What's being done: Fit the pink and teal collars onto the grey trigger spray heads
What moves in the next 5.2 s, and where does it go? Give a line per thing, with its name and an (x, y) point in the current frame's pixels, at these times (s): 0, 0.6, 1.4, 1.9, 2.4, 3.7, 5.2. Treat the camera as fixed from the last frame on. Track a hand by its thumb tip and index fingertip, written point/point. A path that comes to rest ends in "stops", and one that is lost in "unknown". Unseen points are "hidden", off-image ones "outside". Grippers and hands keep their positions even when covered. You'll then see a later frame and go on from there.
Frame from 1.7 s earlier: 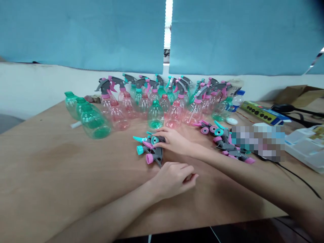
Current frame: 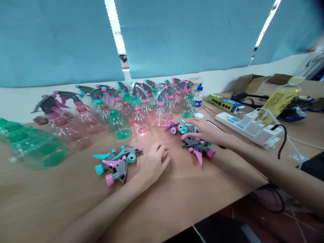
grey spray head with pink collar: hidden (174, 131) (153, 160) (157, 161) (158, 162) (158, 161) (158, 164)
left hand: (167, 154)/(168, 153) (173, 136)/(173, 132) (151, 166)/(151, 160) (150, 166)/(152, 165) (155, 170)/(159, 161) (153, 169)/(157, 162) (152, 167)/(157, 163)
right hand: (185, 135)/(183, 123) (185, 132)/(183, 126) (154, 171)/(149, 160) (155, 170)/(154, 161) (156, 168)/(154, 161) (156, 171)/(153, 160) (155, 173)/(153, 163)

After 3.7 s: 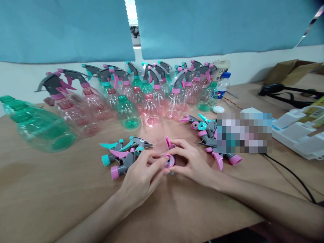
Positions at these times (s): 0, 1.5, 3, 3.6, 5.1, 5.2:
grey spray head with pink collar: (170, 159) (169, 163) (168, 165) (168, 166) (168, 158) (167, 158)
left hand: (164, 168)/(169, 160) (162, 166)/(169, 162) (160, 168)/(165, 170) (161, 171)/(162, 172) (155, 160)/(160, 156) (152, 159)/(158, 152)
right hand: (166, 169)/(164, 157) (166, 172)/(164, 160) (164, 176)/(163, 164) (163, 178)/(161, 165) (164, 169)/(163, 158) (164, 169)/(162, 157)

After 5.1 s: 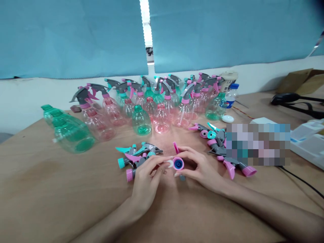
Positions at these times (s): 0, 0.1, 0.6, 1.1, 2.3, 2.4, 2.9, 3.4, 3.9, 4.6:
left hand: (167, 164)/(172, 161) (165, 163)/(171, 157) (173, 167)/(172, 168) (178, 183)/(182, 176) (179, 180)/(182, 174) (179, 180)/(183, 175) (176, 173)/(177, 168) (178, 175)/(180, 172) (175, 172)/(178, 167) (169, 167)/(173, 157)

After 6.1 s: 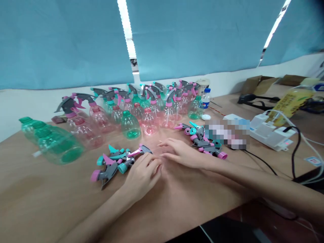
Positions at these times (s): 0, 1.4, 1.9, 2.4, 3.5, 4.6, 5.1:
grey spray head with teal collar: (194, 131) (194, 127) (194, 130) (192, 129) (161, 161) (165, 158) (165, 159)
left hand: (160, 166)/(163, 167) (190, 134)/(192, 131) (195, 140)/(194, 133) (191, 136)/(193, 133) (157, 158)/(160, 158) (159, 166)/(164, 159) (162, 167)/(164, 159)
right hand: (162, 156)/(157, 148) (195, 133)/(191, 127) (194, 133)/(192, 128) (193, 134)/(192, 130) (161, 166)/(158, 161) (165, 163)/(160, 157) (165, 164)/(160, 157)

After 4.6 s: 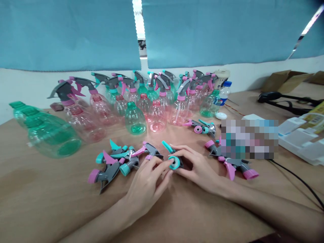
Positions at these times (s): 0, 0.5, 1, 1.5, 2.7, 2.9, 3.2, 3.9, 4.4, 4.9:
grey spray head with teal collar: (175, 162) (175, 163) (173, 167) (173, 167) (173, 169) (173, 169) (174, 167) (175, 160) (174, 163) (172, 169)
left hand: (168, 172)/(175, 163) (171, 173)/(174, 164) (173, 179)/(177, 170) (163, 170)/(172, 167) (166, 175)/(170, 173) (166, 173)/(169, 173) (163, 175)/(167, 174) (163, 168)/(163, 169) (162, 166)/(169, 163) (166, 170)/(163, 172)
right hand: (175, 168)/(169, 161) (175, 169)/(169, 160) (173, 172)/(167, 163) (173, 172)/(167, 164) (173, 173)/(167, 167) (173, 174)/(167, 167) (174, 171)/(168, 164) (176, 165)/(169, 155) (175, 168)/(168, 158) (173, 176)/(166, 164)

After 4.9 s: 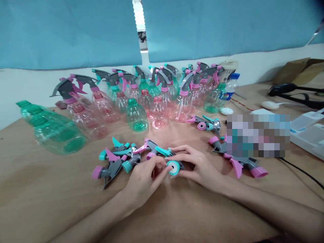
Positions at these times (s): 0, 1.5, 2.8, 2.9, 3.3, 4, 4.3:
grey spray head with teal collar: (174, 167) (175, 169) (164, 144) (161, 142) (154, 144) (161, 148) (160, 150)
left hand: (168, 168)/(165, 170) (176, 184)/(182, 181) (158, 165)/(164, 164) (162, 169)/(166, 169) (168, 179)/(171, 179) (155, 157)/(153, 146) (150, 153)/(150, 143)
right hand: (175, 174)/(167, 161) (174, 175)/(167, 166) (166, 151)/(163, 145) (162, 149)/(159, 141) (159, 152)/(147, 141) (164, 156)/(155, 142) (162, 162)/(157, 145)

